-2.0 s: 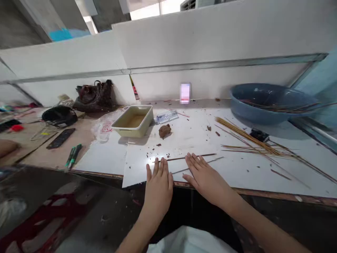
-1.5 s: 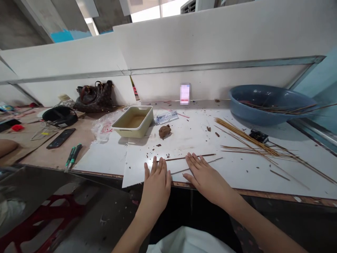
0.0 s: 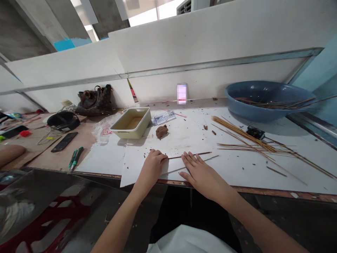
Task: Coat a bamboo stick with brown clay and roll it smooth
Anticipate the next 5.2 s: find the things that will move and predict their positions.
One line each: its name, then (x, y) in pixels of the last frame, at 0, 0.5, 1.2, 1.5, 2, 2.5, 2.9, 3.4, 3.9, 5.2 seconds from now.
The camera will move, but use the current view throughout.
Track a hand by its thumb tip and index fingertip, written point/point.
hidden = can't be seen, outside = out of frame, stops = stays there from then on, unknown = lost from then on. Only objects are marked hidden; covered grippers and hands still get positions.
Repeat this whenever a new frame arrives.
left hand: (166, 158)/(169, 159) (165, 157)/(168, 158) (166, 159)/(171, 160) (165, 159)/(169, 161) (165, 160)/(166, 160) (169, 169)/(169, 158) (170, 162)/(167, 153) (168, 168)/(170, 158) (163, 169)/(166, 155) (162, 167)/(166, 159)
right hand: (179, 173)/(181, 157) (180, 172)/(181, 156) (180, 172)/(179, 156) (180, 172)/(180, 157) (180, 172)/(180, 156) (179, 173)/(181, 157) (176, 165)/(179, 151) (178, 174)/(181, 156) (178, 175)/(181, 157) (169, 163)/(166, 162)

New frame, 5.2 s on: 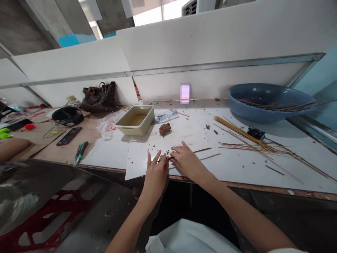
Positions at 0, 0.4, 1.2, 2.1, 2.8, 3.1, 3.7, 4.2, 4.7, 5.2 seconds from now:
left hand: (165, 162)/(170, 154) (163, 159)/(166, 150) (167, 157)/(170, 157) (167, 156)/(170, 156) (168, 157)/(171, 159) (167, 156)/(170, 157) (165, 157)/(168, 159) (164, 155)/(166, 157) (176, 167)/(177, 155) (177, 168)/(174, 155)
right hand: (172, 158)/(169, 158) (171, 157)/(169, 158) (172, 157)/(168, 156) (173, 156)/(169, 156) (174, 159)/(168, 160) (171, 159)/(169, 157) (172, 158)/(169, 159) (173, 158)/(170, 150) (181, 171)/(184, 154) (182, 171)/(184, 153)

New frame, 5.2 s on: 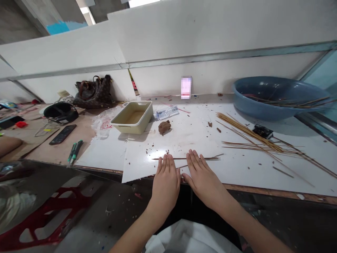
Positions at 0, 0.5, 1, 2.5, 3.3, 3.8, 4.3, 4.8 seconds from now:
clay-coated bamboo stick: (186, 159) (186, 157) (186, 155) (187, 155) (185, 150) (185, 153) stops
left hand: (177, 170)/(174, 156) (176, 168)/(172, 154) (175, 165)/(172, 153) (168, 160)/(171, 160) (172, 150)/(171, 152) (174, 149)/(174, 148) (175, 150)/(173, 149) (173, 148)/(171, 150)
right hand: (183, 174)/(185, 154) (182, 168)/(185, 150) (181, 166)/(185, 149) (194, 154)/(192, 157) (196, 153)/(194, 156) (193, 155)/(192, 158) (193, 157)/(192, 160) (193, 158)/(191, 161)

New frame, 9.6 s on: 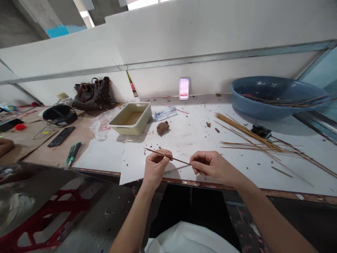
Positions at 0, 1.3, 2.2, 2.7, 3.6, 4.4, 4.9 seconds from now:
clay-coated bamboo stick: (183, 162) (182, 165) (183, 166) (185, 164) (198, 152) stops
left hand: (171, 157)/(169, 156) (168, 161)/(169, 158) (171, 156)/(170, 162) (170, 155)/(170, 157) (183, 162)/(182, 151) (189, 155)/(186, 144) (189, 157)/(186, 147)
right hand: (190, 163)/(191, 168) (190, 168)/(188, 170) (188, 169)/(188, 172) (189, 167)/(189, 172) (201, 151)/(200, 153) (194, 158)/(192, 146) (195, 161)/(191, 149)

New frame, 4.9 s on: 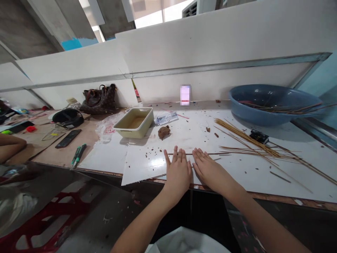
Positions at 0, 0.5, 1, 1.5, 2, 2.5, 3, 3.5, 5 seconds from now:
clay-coated bamboo stick: (197, 154) (197, 155) (199, 155) (205, 154) (203, 155) (202, 154) (202, 154) (203, 154) (204, 153)
short oblong piece of brown clay: (216, 135) (216, 135) (216, 135) (216, 135) (216, 133) (183, 150) (183, 151) (183, 151) (187, 154)
left hand: (189, 160)/(186, 150) (188, 164)/(187, 153) (168, 149)/(169, 143) (178, 153)/(181, 147) (179, 157)/(183, 151) (176, 156)/(180, 152) (177, 157)/(182, 153) (178, 156)/(182, 153) (186, 153)/(190, 156)
right hand: (195, 164)/(191, 152) (195, 168)/(192, 154) (199, 155)/(196, 157) (203, 154)/(201, 158) (217, 133)/(217, 133) (186, 151)/(187, 152) (185, 152)/(186, 155) (188, 154)/(185, 154) (190, 157)/(186, 158)

